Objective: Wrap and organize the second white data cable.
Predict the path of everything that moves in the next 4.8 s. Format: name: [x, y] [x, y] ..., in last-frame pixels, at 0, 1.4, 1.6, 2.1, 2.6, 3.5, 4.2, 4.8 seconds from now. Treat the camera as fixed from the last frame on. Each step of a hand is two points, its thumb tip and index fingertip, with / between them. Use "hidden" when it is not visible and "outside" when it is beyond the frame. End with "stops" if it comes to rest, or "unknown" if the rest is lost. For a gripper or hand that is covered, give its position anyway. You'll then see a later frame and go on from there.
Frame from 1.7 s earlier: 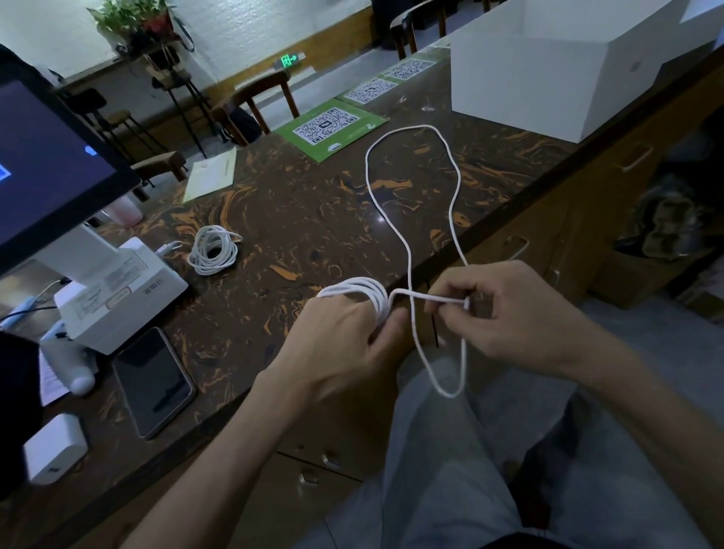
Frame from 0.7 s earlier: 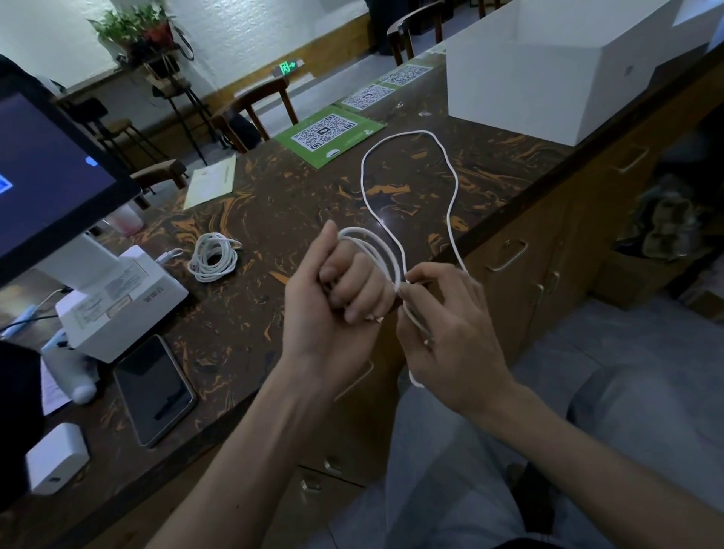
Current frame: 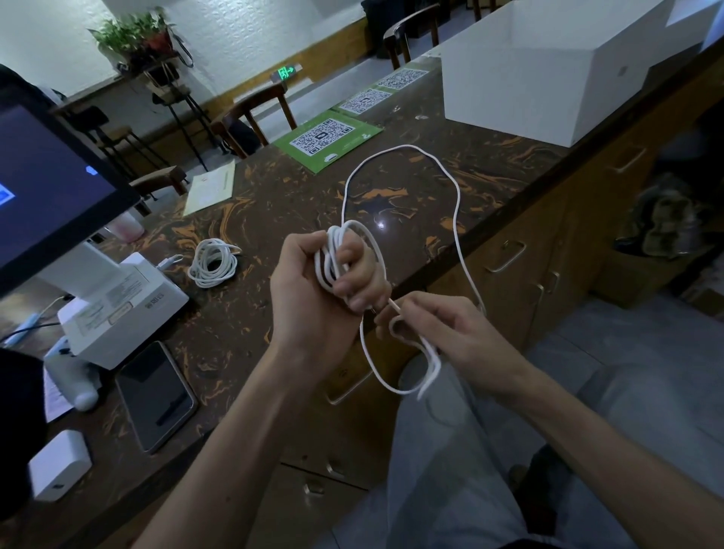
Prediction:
thick white data cable: [339, 255] [388, 319] [383, 315] [376, 274] [398, 299] [462, 333] [379, 235] [488, 328]
left hand: [334, 240]/[345, 268] [355, 250]/[399, 291] [341, 246]/[387, 287] [380, 258]/[386, 303] [410, 299]/[405, 339] [467, 309]/[434, 363] [406, 252]/[421, 262] [493, 286]/[480, 364]
right hand: [403, 302]/[378, 325] [384, 338]/[387, 365] [378, 360]/[384, 387] [415, 311]/[445, 343] [453, 258]/[446, 281] [433, 279]/[438, 306] [427, 348]/[433, 392] [447, 237]/[489, 280]

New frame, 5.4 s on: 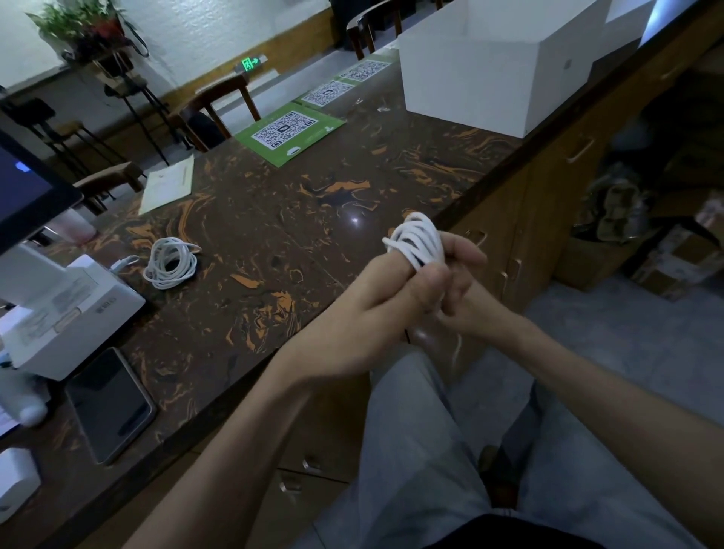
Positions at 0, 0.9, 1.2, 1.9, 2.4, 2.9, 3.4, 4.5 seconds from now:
thick white data cable: [415, 240] [451, 377] [375, 256] [430, 333] [365, 231] [446, 351] [388, 230] [422, 308]
left hand: [443, 259]/[461, 266] [457, 316]/[439, 422] [369, 241]/[424, 271] [443, 328]/[449, 376] [375, 231]/[415, 243] [447, 298]/[442, 379] [397, 236]/[432, 238] [413, 268]/[414, 312]
right hand: [415, 296]/[408, 298] [443, 278]/[480, 318] [419, 280]/[433, 340] [440, 249]/[474, 297] [417, 289]/[438, 344] [425, 249]/[463, 299] [411, 299]/[429, 346] [442, 266]/[392, 324]

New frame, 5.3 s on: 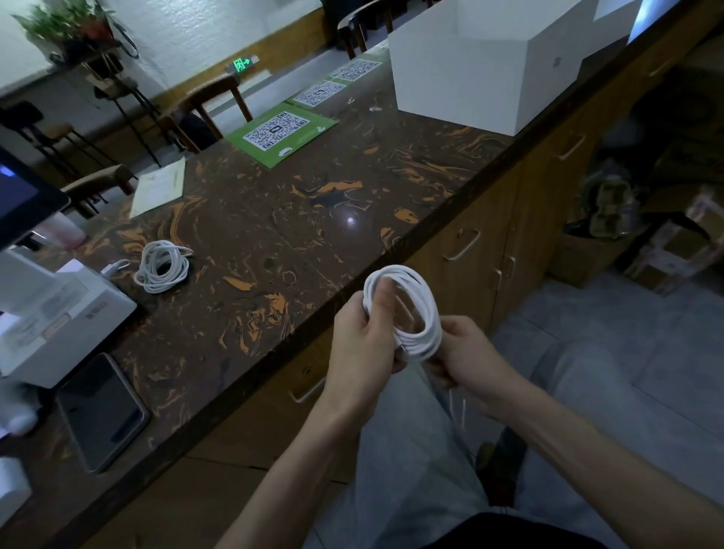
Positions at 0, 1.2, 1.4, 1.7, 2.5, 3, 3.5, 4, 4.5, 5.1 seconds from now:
thick white data cable: [407, 311] [402, 328] [390, 329] [426, 392] [416, 356] [403, 346] [394, 343] [381, 330] [377, 304] [346, 182]
left hand: [387, 278]/[407, 303] [396, 320]/[396, 316] [375, 321]/[374, 316] [417, 364]/[417, 356] [414, 338]/[424, 322] [401, 342]/[399, 326] [397, 347]/[390, 326] [394, 329]/[381, 310] [368, 332]/[368, 288] [340, 180]/[342, 192]
right hand: [412, 319]/[413, 350] [411, 349]/[421, 395] [388, 384]/[414, 427] [389, 345]/[425, 371] [424, 317]/[409, 311] [405, 336]/[399, 317] [402, 337]/[400, 319] [393, 320]/[390, 312] [388, 282]/[393, 290] [355, 184]/[361, 199]

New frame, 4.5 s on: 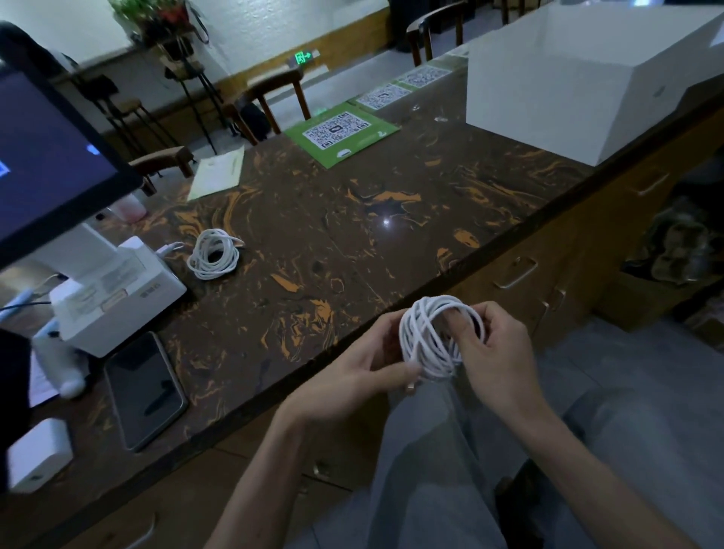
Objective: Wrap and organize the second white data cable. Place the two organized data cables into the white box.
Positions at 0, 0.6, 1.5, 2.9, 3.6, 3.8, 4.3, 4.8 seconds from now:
thick white data cable: [436, 336] [403, 229] [424, 200] [427, 176] [440, 158] stops
thin coiled white data cable: [214, 254] [214, 254] [214, 254] [214, 254] [204, 257] [209, 259] [252, 260] [291, 137]
left hand: [423, 365]/[424, 315] [404, 193]/[401, 204] [436, 144]/[438, 124] [392, 87]/[395, 125] [254, 228]/[221, 222] [250, 242]/[221, 230] [273, 238]/[247, 229] [320, 107]/[292, 81]
right hand: [447, 312]/[450, 320] [417, 199]/[419, 214] [445, 137]/[440, 143] [428, 127]/[423, 131] [321, 191]/[322, 196] [336, 220]/[339, 224] [292, 187]/[298, 193] [288, 83]/[297, 123]

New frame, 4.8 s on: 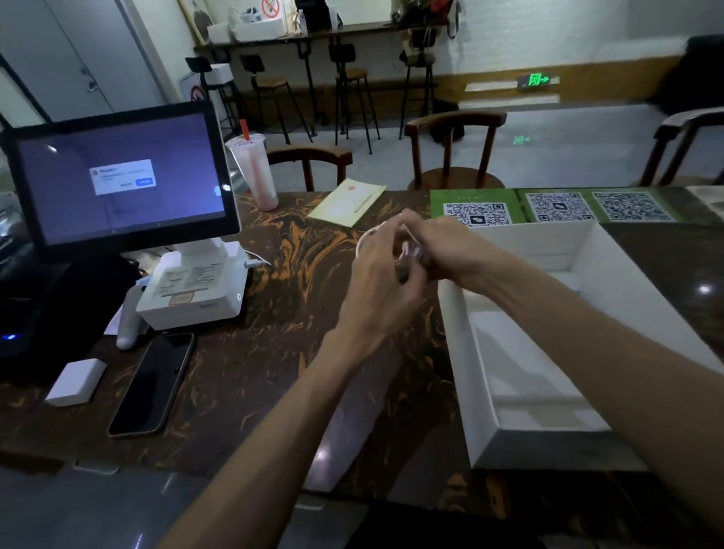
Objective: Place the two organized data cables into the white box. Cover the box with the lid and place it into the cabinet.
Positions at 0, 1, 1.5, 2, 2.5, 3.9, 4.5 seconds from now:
thin coiled white data cable: [390, 243] [499, 334] [499, 334] [499, 334] [499, 334] hidden hidden
white cardboard box: [566, 345] [551, 352] [590, 346] [578, 344] [702, 443] stops
left hand: [414, 255]/[402, 216] [468, 278]/[454, 259] [529, 264]/[505, 241] [524, 257]/[513, 239] outside [607, 258]/[616, 240] [585, 280]/[582, 256]
right hand: [401, 212]/[392, 248] [513, 287]/[539, 309] [715, 276]/outside outside outside outside outside

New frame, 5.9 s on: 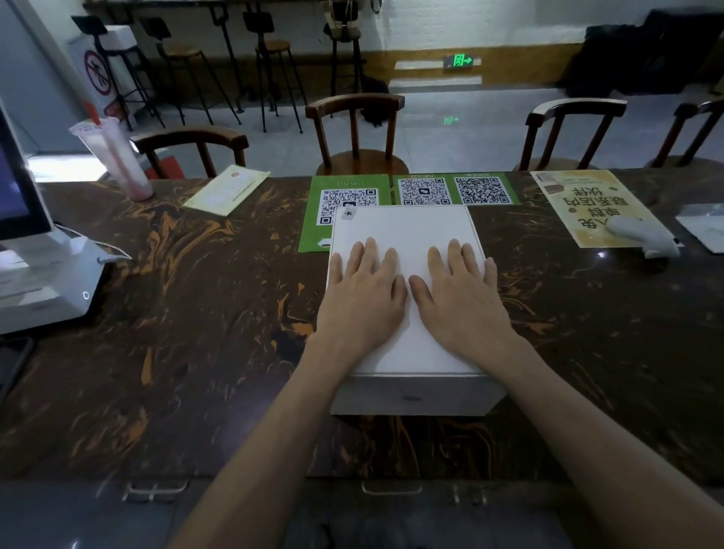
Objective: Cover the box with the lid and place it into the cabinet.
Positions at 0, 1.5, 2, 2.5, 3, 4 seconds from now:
wooden cabinet door: hidden [404, 497] [388, 522] outside outside outside
left hand: [396, 275]/[389, 247] [470, 521]/[469, 517] outside outside outside [344, 313]/[341, 328]
right hand: [416, 276]/[436, 249] outside outside outside outside [465, 314]/[479, 286]

